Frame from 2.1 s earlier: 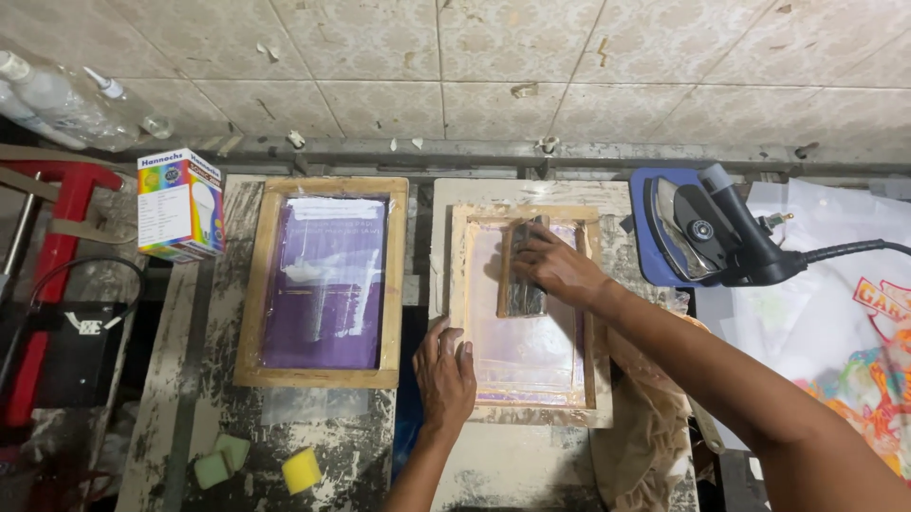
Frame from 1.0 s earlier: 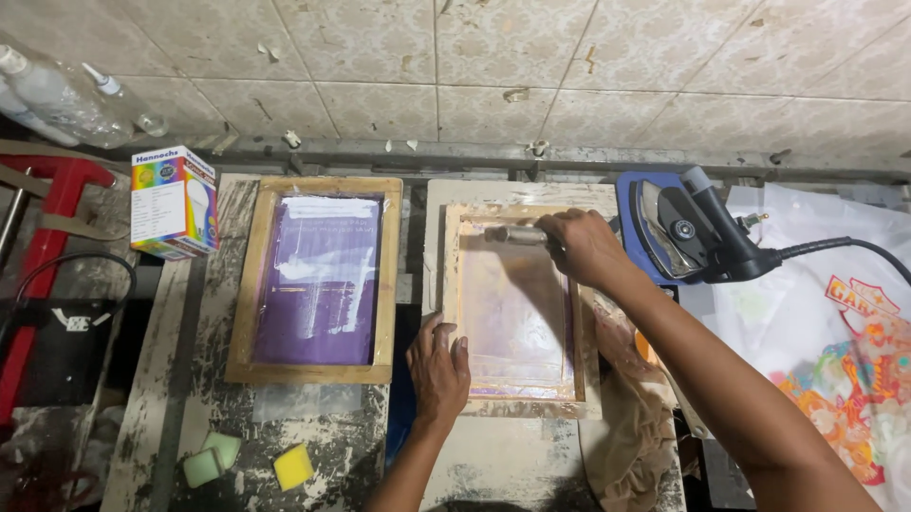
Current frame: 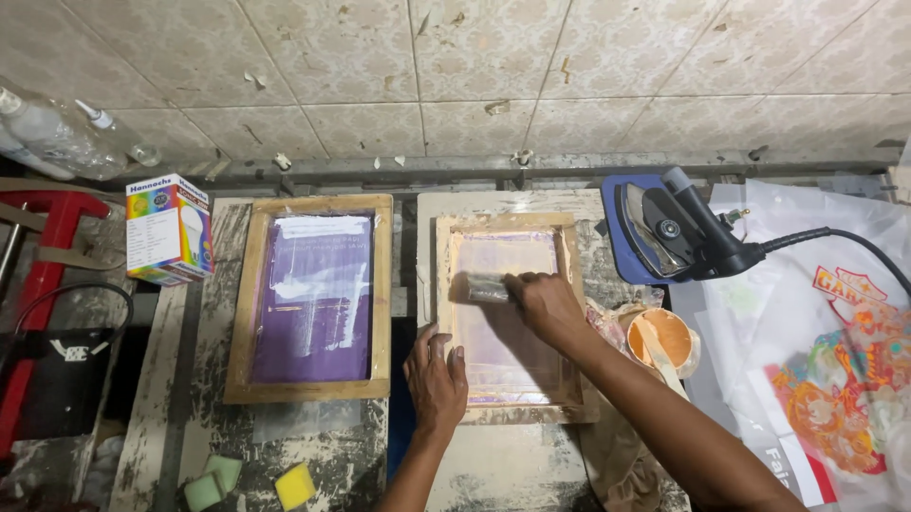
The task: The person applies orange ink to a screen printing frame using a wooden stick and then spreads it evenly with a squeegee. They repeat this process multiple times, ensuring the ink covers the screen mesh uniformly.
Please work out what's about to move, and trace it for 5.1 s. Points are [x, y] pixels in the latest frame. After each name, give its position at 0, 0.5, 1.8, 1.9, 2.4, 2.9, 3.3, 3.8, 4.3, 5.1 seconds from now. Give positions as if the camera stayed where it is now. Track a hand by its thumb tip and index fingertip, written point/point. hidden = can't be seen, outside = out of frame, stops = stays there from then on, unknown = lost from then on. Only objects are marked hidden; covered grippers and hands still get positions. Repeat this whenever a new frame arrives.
small wooden squeegee: [494, 290] [495, 301] [502, 272] [501, 296] [501, 307] [501, 292] [499, 282] [497, 264] [495, 279] [498, 289]
right hand: [517, 293]/[508, 284] [514, 296]/[508, 294] [507, 265]/[510, 285] [508, 296]/[508, 303] [507, 317]/[500, 312] [510, 298]/[505, 296] [503, 267]/[503, 298] [516, 270]/[520, 283] [513, 279]/[511, 282] [508, 280]/[512, 303]

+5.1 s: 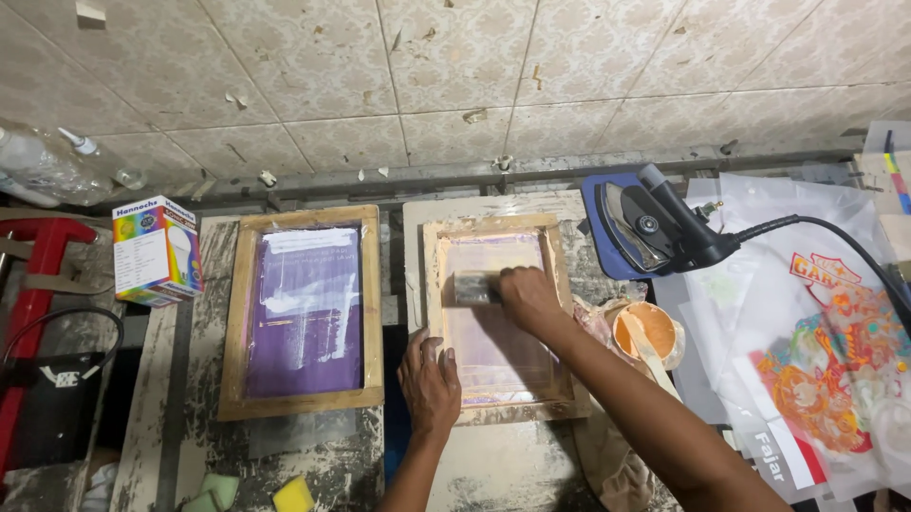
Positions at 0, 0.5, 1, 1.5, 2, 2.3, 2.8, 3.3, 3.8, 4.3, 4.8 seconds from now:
small wooden squeegee: [487, 289] [490, 298] [483, 273] [490, 288] [485, 267] [485, 310] [481, 310] [491, 310] [488, 318] [489, 303] [492, 305]
right hand: [496, 279]/[501, 302] [491, 304]/[492, 304] [497, 268]/[497, 280] [496, 304]/[491, 283] [499, 264]/[498, 273] [505, 306]/[507, 311] [503, 302]/[504, 310] [506, 308]/[507, 319] [501, 312]/[503, 322] [501, 299]/[508, 314] [499, 313]/[492, 311]

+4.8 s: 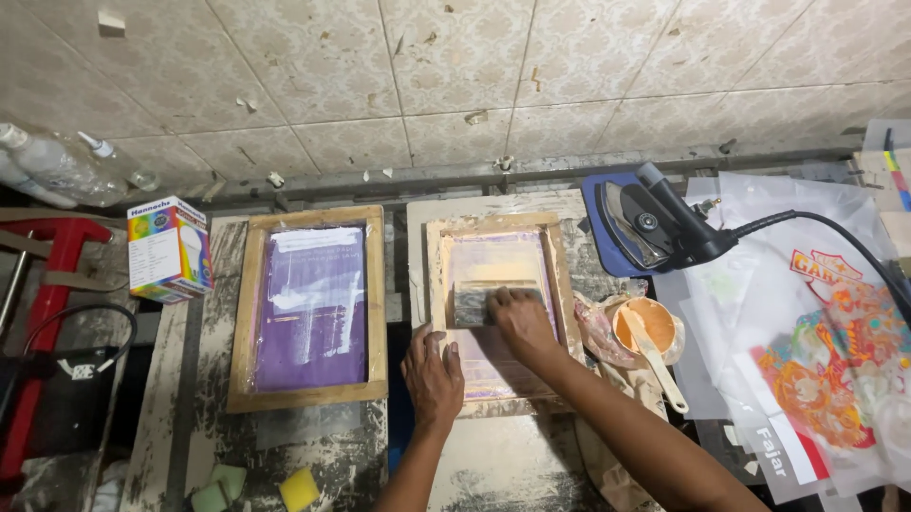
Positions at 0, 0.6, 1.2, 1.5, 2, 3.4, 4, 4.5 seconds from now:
small wooden squeegee: [492, 304] [491, 310] [485, 311] [486, 279] [490, 286] [482, 301] [487, 317] [484, 306]
right hand: [499, 312]/[493, 310] [490, 297]/[503, 329] [508, 304]/[506, 308] [488, 270]/[496, 292] [489, 278]/[491, 300] [506, 293]/[510, 300] [514, 313]/[514, 317] [509, 300]/[510, 306]

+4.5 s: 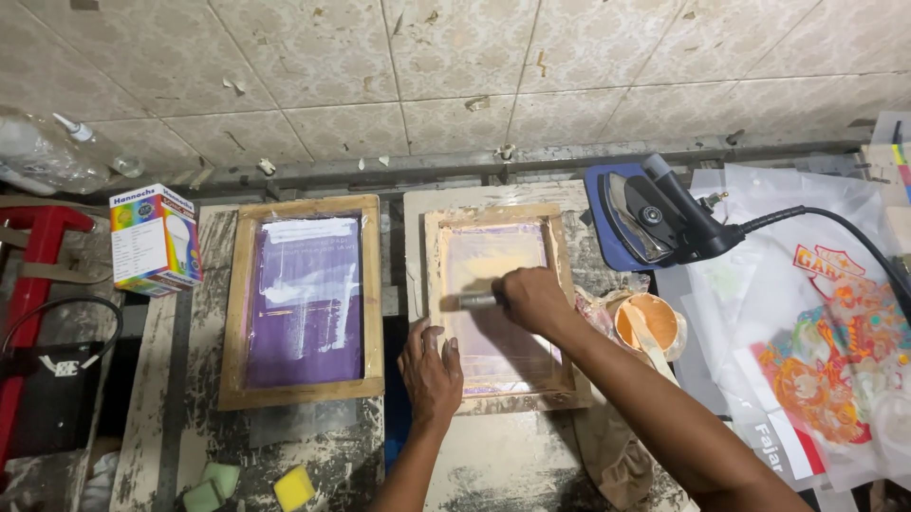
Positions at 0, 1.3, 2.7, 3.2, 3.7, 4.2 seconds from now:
small wooden squeegee: [483, 300] [489, 255] [488, 256] [487, 284] [484, 272] [488, 308]
right hand: [508, 294]/[509, 300] [497, 255]/[505, 262] [497, 251]/[507, 272] [501, 283]/[508, 286] [496, 262]/[502, 280] [513, 307]/[512, 306]

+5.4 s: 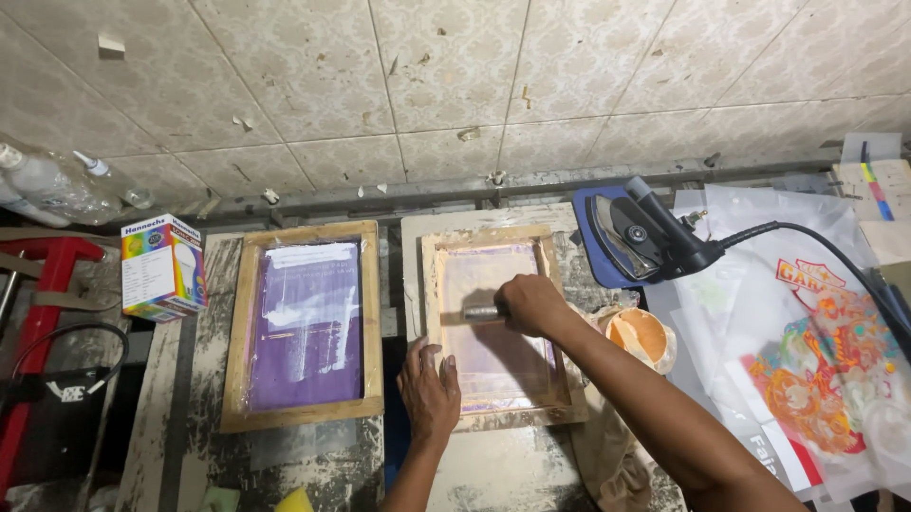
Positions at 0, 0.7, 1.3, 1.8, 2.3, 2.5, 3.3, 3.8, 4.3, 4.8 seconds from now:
small wooden squeegee: [484, 314] [484, 263] [482, 303] [481, 294] [486, 329] [483, 297] [482, 310] [488, 295] [481, 272] [482, 309]
right hand: [514, 313]/[510, 312] [499, 263]/[505, 278] [505, 303]/[508, 305] [497, 293]/[501, 296] [503, 322]/[512, 332] [494, 298]/[502, 301] [495, 305]/[502, 314] [485, 280]/[485, 313] [484, 255]/[497, 283] [504, 310]/[509, 312]

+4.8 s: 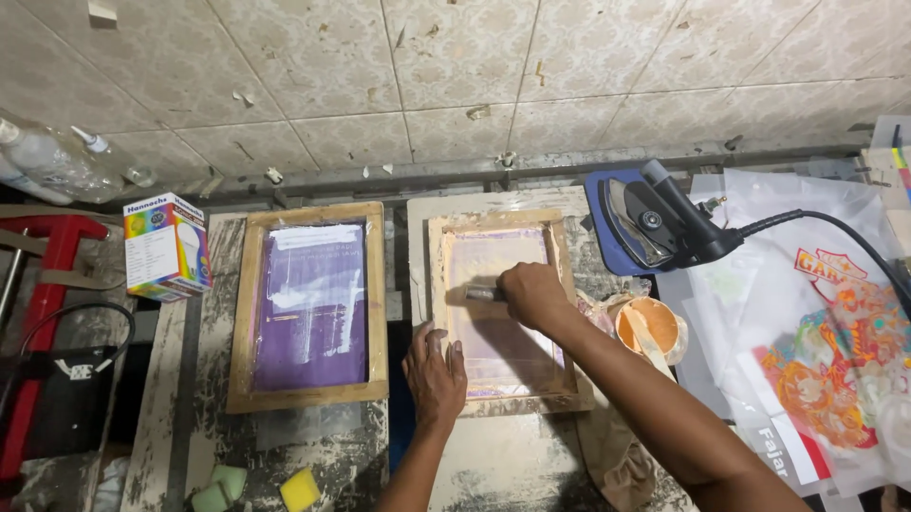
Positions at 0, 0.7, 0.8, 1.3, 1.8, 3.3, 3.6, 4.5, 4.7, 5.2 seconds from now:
small wooden squeegee: [488, 294] [488, 263] [493, 286] [490, 276] [486, 257] [494, 324] [499, 284] [493, 326] [489, 294] [488, 271]
right hand: [510, 296]/[515, 298] [494, 265]/[502, 277] [495, 293]/[506, 299] [498, 265]/[486, 288] [493, 262]/[502, 263] [513, 319]/[515, 325] [499, 289]/[496, 294] [511, 321]/[515, 329] [514, 292]/[514, 298] [509, 266]/[513, 278]

